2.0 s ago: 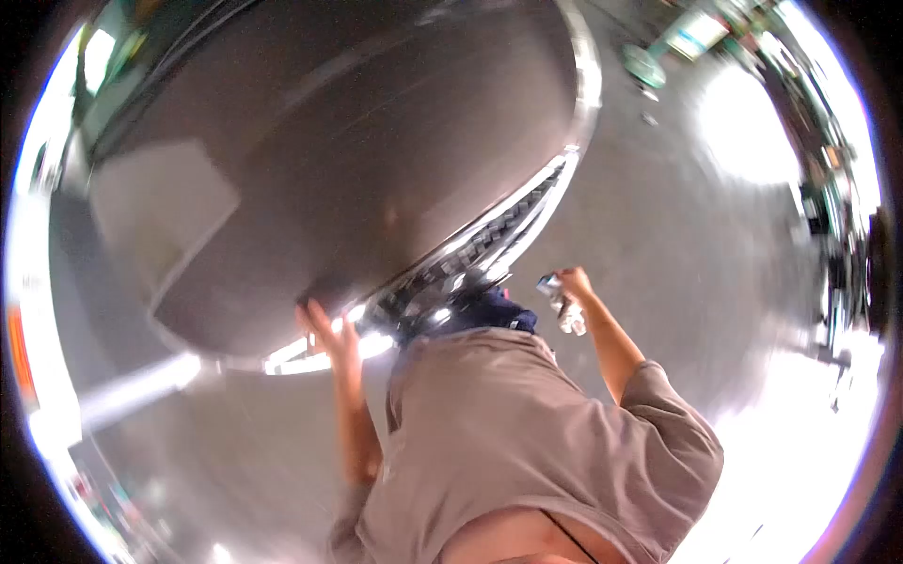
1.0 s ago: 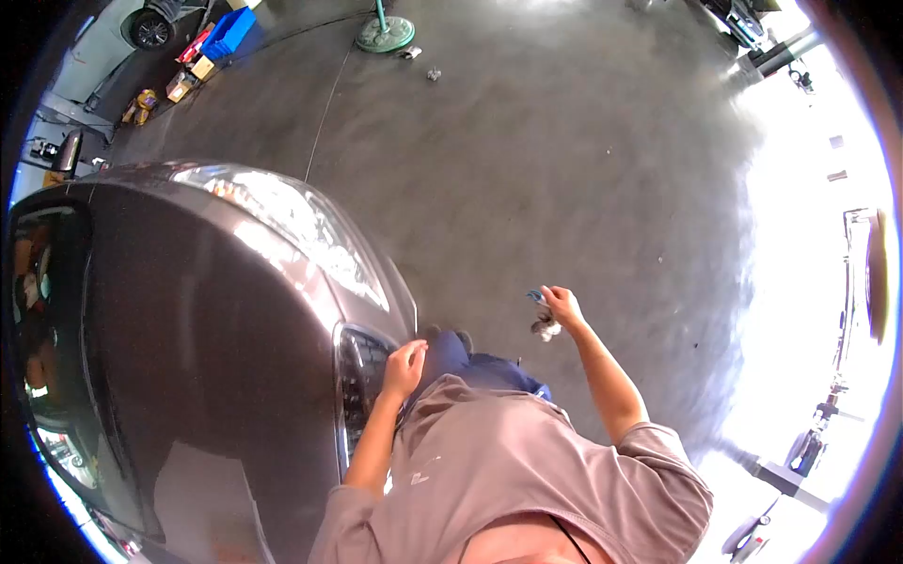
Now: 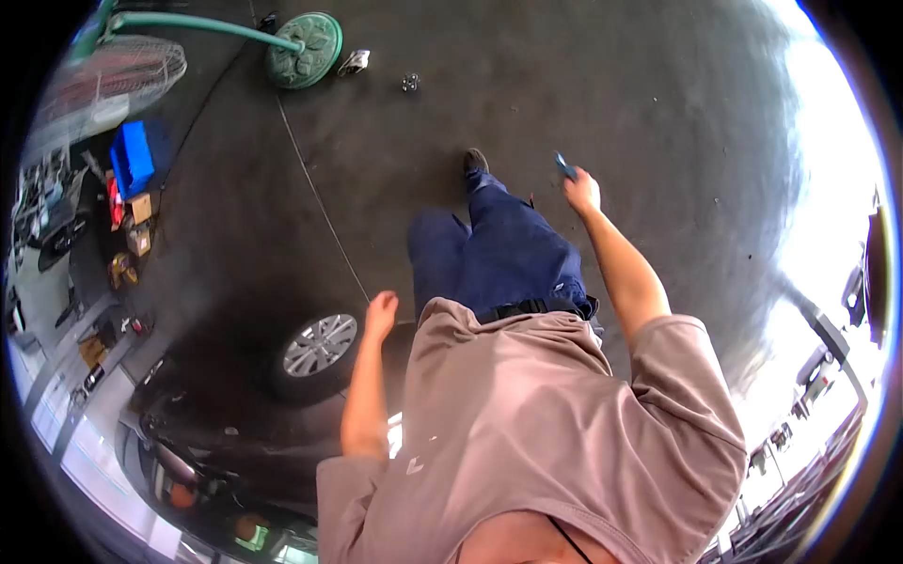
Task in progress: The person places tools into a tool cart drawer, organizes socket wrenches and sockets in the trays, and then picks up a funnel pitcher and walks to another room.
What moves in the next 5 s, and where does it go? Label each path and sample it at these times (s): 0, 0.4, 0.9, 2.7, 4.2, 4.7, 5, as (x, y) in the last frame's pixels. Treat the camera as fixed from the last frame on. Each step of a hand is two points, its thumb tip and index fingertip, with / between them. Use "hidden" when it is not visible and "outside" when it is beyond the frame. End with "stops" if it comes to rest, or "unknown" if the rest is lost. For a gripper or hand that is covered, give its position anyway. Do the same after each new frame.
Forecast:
dirty work glove with blue cuff: (566, 169) (398, 25) hidden hidden hidden hidden hidden
left hand: (394, 298)/(393, 295) (354, 174)/(357, 181) (384, 116)/(362, 117) unknown
right hand: (570, 180)/(570, 178) (392, 59)/(389, 44) (421, 94)/(422, 77) unknown

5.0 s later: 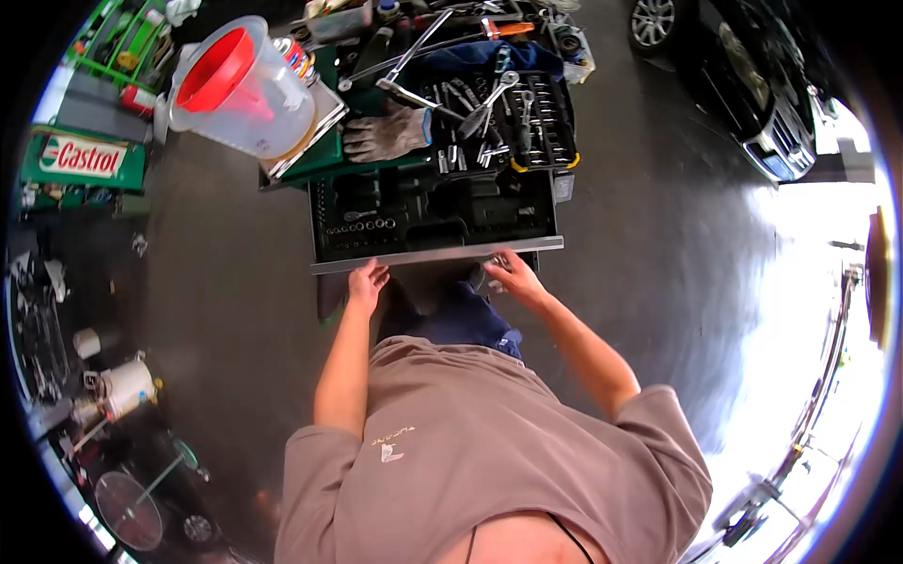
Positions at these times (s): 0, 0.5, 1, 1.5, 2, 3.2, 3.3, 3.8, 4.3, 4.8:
three-jaw oil filter wrench: (495, 272) (440, 270) (442, 266) stops
tool drawer with ratchet and socket tray: (435, 214) (429, 250) stops
medium ratchet wrench: (487, 104) (487, 104) (487, 104) (487, 104) (513, 85) (367, 246) (367, 246) (384, 241) (386, 254) (380, 259)
left hand: (371, 259)/(375, 262) (382, 322)/(387, 328) (342, 340)/(346, 341) (347, 336)/(352, 334) (349, 361)/(352, 359) (349, 355)/(351, 353) (341, 343)/(342, 341) (378, 263)/(373, 241) (375, 264)/(372, 258) (351, 269)/(348, 254)
right hand: (489, 269)/(492, 257) (436, 278)/(435, 255) (432, 259)/(434, 247) (410, 169)/(414, 154) (505, 94)/(524, 76) (373, 222)/(373, 220) (410, 143)/(411, 142) (454, 103)/(464, 103) (455, 107)/(459, 101) (419, 208)/(421, 201)

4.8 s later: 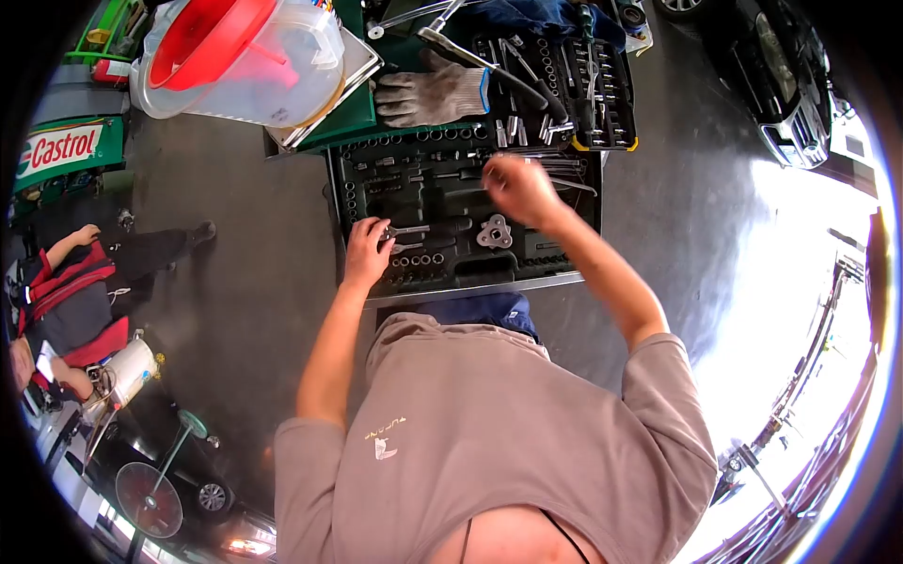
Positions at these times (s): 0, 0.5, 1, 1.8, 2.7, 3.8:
white paper card with blue print: hidden hidden (434, 91) (434, 91) (434, 91) (439, 26)
left hand: (392, 241)/(389, 224) (391, 243)/(386, 226) (387, 242)/(380, 230) (375, 265)/(375, 265) (417, 145)/(406, 139) (338, 301)/(338, 294)
right hand: (490, 179)/(491, 171) (456, 234)/(451, 219) (427, 243)/(433, 231) (380, 239)/(401, 235) (500, 282)/(505, 281) (458, 42)/(462, 40)

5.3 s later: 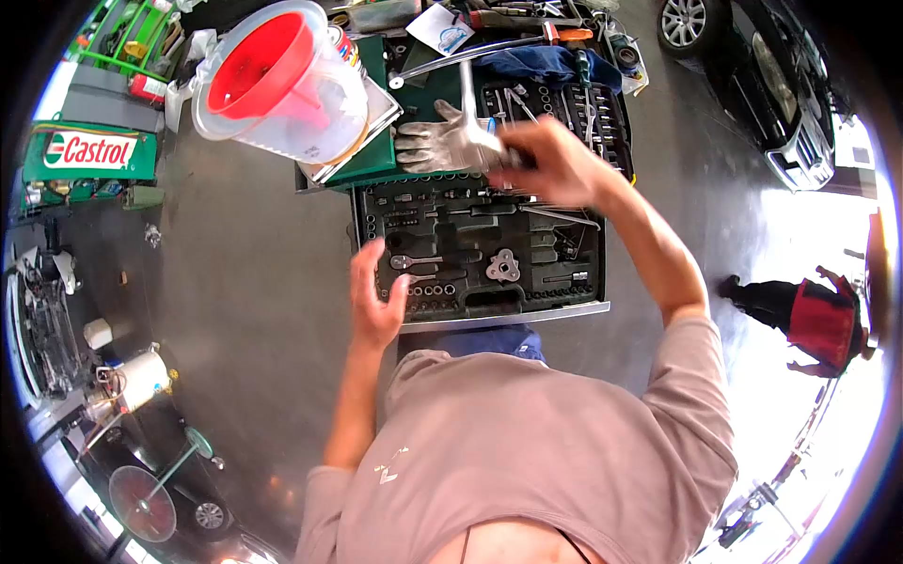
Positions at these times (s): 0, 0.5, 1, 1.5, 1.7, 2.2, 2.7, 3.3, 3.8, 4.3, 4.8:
tool drawer with ratchet and socket tray: (480, 251) (480, 251) (480, 251) (480, 251) (480, 251) (480, 251) (480, 257) (498, 221) (442, 183) stops
large ratchet wrench: (505, 157) (494, 325) (444, 221) (458, 228) (460, 238) (460, 238) (460, 238) hidden hidden hidden hidden
long chrome extension bar with socket: (467, 96) (414, 330) (395, 348) (429, 313) (448, 307) (475, 296) (596, 321) (597, 295) (599, 341) (575, 293) (539, 198)
tool drawer with spanners and deep sockets: hidden hidden hidden hidden hidden hidden hidden hidden (440, 199) (487, 243) (476, 259)
left hand: (401, 280)/(385, 251) (418, 332)/(412, 333) (405, 347)/(402, 351) (435, 314)/(425, 320) (452, 308)/(441, 314) (457, 286)/(464, 284) (432, 348)/(423, 333) (457, 286)/(437, 261) (427, 193)/(430, 185) (430, 293)/(436, 289) (391, 331)/(396, 326)
right hand: (495, 181)/(500, 163) (445, 294)/(467, 325) (391, 242)/(405, 237) (405, 233)/(412, 229) (429, 237)/(430, 231) (481, 321)/(474, 311) (574, 326)/(578, 340) (578, 296)/(577, 310) (596, 335)/(585, 347) (556, 289)/(549, 307) (525, 193)/(521, 203)

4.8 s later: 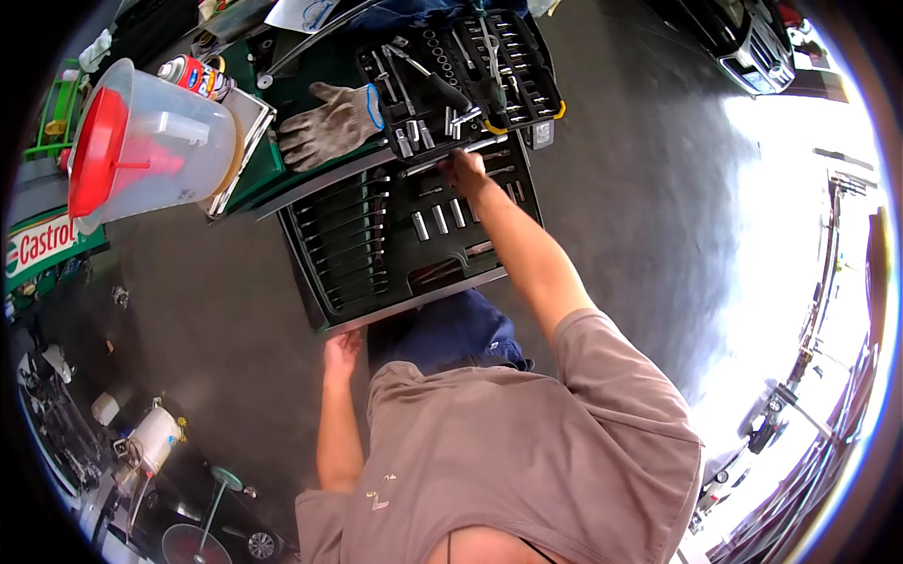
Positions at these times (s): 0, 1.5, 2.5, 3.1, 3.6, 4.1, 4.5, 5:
long chrome extension bar with socket: (454, 157) (492, 155) stops
left hand: (344, 335)/(349, 328) (349, 201)/(351, 193) (413, 129)/(418, 121) (440, 127)/(449, 113) (444, 132)/(447, 109) (450, 134)/(446, 109) (443, 127)/(443, 109) (437, 109)/(436, 104)
right hand: (448, 152)/(445, 164) (438, 183)/(432, 172) (468, 120)/(466, 116) (466, 119)/(477, 122) (463, 132)/(475, 134) (472, 129)/(479, 129) (461, 120)/(470, 122) (470, 133)/(471, 124)

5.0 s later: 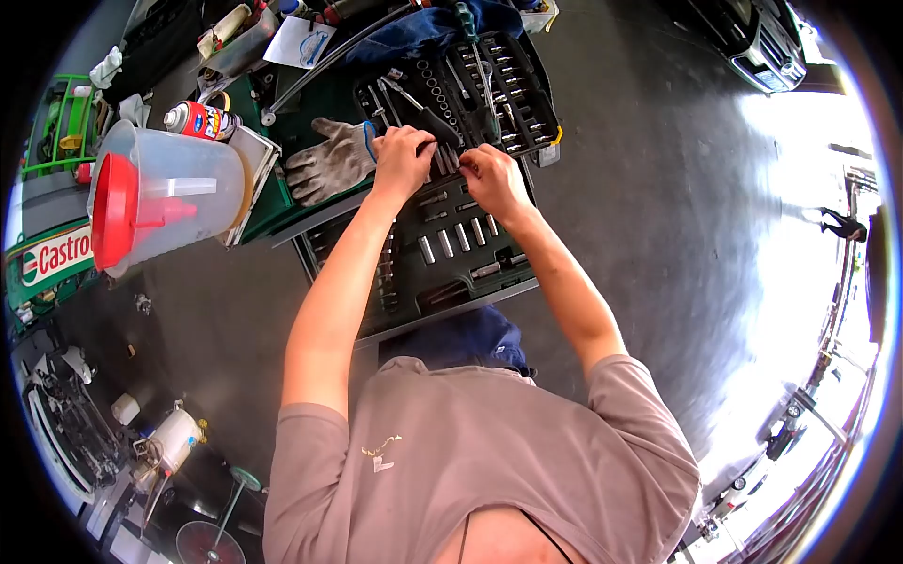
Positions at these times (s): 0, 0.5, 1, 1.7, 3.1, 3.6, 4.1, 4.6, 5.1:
small ratchet wrench: (422, 110) (422, 109) (482, 155) (469, 80) (511, 100) (440, 104) (411, 109) stops
small chrome deep socket: hidden hidden hidden hidden (394, 80) (315, 147) (439, 281) (515, 212) hidden
dirty work glove with blue cuff: (332, 159) (332, 159) (332, 159) (332, 159) (332, 159) (332, 159) (332, 159) (332, 159) (309, 142)
left hand: (432, 144)/(431, 139) (397, 124)/(401, 108) (426, 166)/(416, 162) (427, 173)/(429, 163) (392, 84)/(383, 76) (310, 154)/(323, 155) (434, 291)/(437, 290) (422, 268)/(424, 264) (346, 167)/(330, 149)
right hand: (464, 169)/(465, 159) (432, 119)/(445, 115) (498, 153)/(487, 145) (465, 84)/(463, 75) (517, 112)/(529, 96) (470, 104)/(463, 102) (443, 248)/(446, 251) (508, 218)/(514, 206) (520, 110)/(513, 97)

